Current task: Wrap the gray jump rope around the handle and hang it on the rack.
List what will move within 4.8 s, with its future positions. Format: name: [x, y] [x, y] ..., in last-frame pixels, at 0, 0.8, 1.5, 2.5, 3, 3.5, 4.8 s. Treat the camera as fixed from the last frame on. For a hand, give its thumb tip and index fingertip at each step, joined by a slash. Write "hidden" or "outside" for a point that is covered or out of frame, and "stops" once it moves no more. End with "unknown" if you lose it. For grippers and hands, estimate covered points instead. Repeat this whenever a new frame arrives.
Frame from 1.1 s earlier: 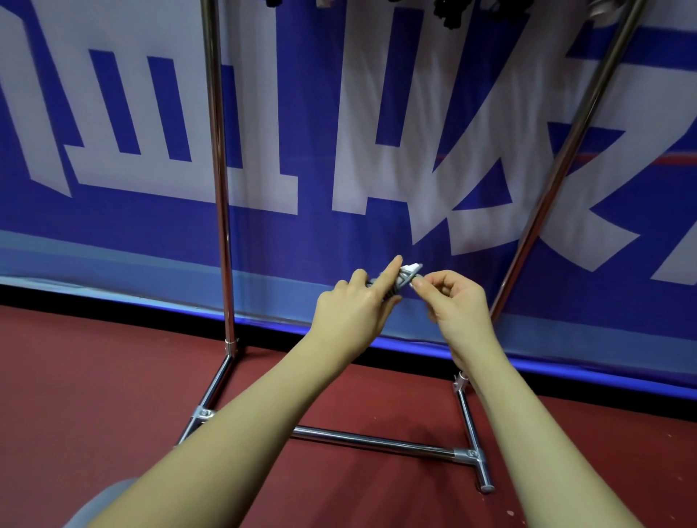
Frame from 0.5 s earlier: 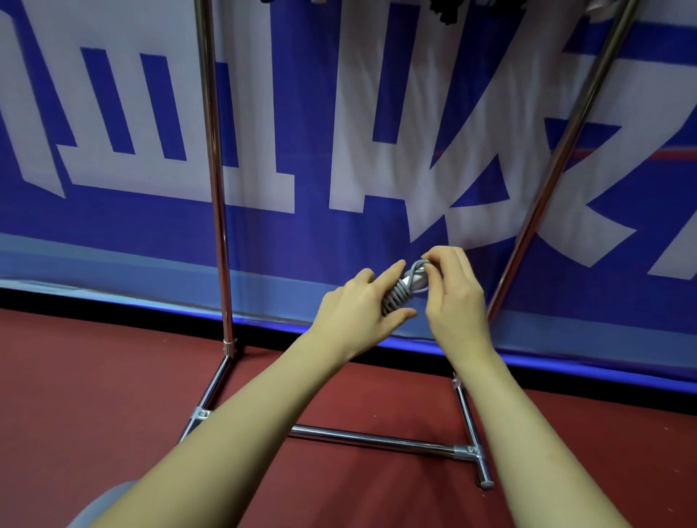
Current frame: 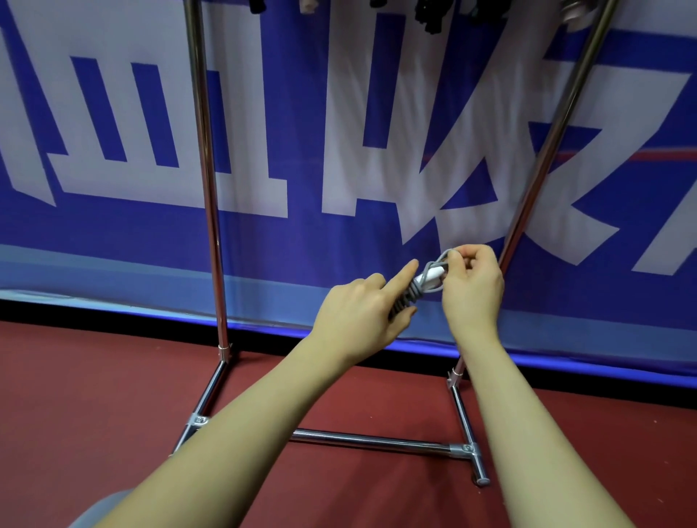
gray jump rope with white handles: [415, 288] [400, 278] [407, 283] [398, 260] [467, 154] [548, 6] outside
left hand: [412, 307]/[409, 269] [390, 292]/[398, 251] [405, 295]/[403, 256] [393, 275]/[384, 230] [467, 165]/[455, 113] [549, 9]/outside outside
right hand: [456, 251]/[452, 252] [426, 255]/[421, 239] [437, 245]/[438, 249] [436, 208]/[435, 208] [513, 74]/[510, 67] outside outside

